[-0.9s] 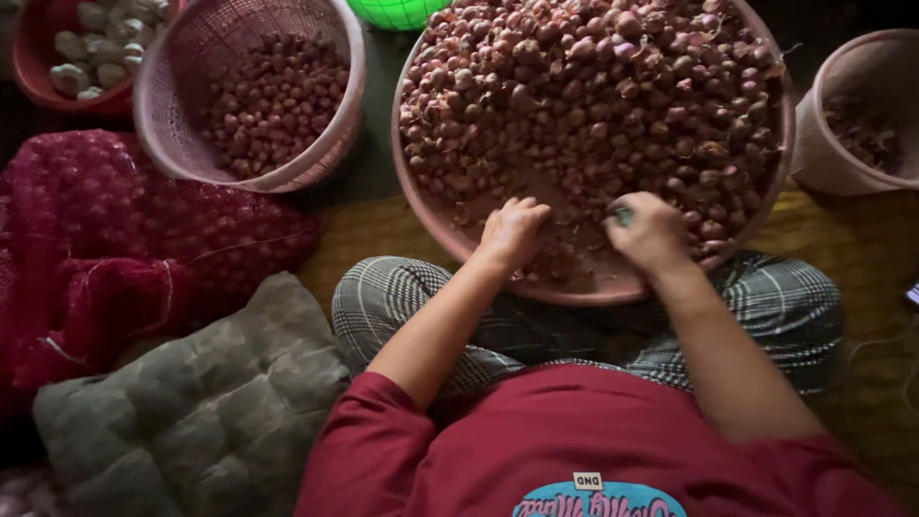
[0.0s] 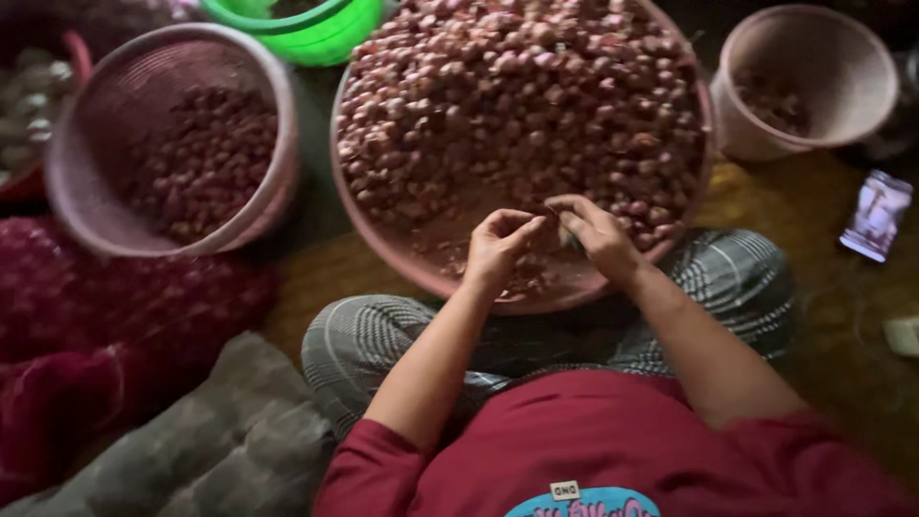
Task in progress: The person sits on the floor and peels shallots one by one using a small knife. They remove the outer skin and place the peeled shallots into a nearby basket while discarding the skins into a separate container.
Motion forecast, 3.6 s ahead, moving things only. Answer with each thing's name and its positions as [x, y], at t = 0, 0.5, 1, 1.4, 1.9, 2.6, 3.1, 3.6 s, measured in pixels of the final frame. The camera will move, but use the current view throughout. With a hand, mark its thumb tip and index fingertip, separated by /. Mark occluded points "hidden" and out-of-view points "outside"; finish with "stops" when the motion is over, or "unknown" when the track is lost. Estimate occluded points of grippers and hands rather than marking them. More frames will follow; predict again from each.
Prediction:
small knife with teal handle: [566, 230] [580, 216] [594, 203] [547, 216] [563, 214] [547, 216] [594, 200] [574, 221]
left hand: [535, 222]/[532, 219] [537, 225]/[535, 222] [514, 212]/[510, 211] [512, 218]/[512, 212] [533, 227]/[529, 212] [525, 219]/[530, 210] [515, 213]/[522, 221] [534, 227]/[537, 221]
right hand: [560, 215]/[546, 204] [557, 228]/[551, 218] [582, 207]/[583, 201] [535, 219]/[549, 209] [542, 218]/[539, 217] [554, 220]/[543, 210] [575, 204]/[575, 190] [557, 238]/[562, 222]

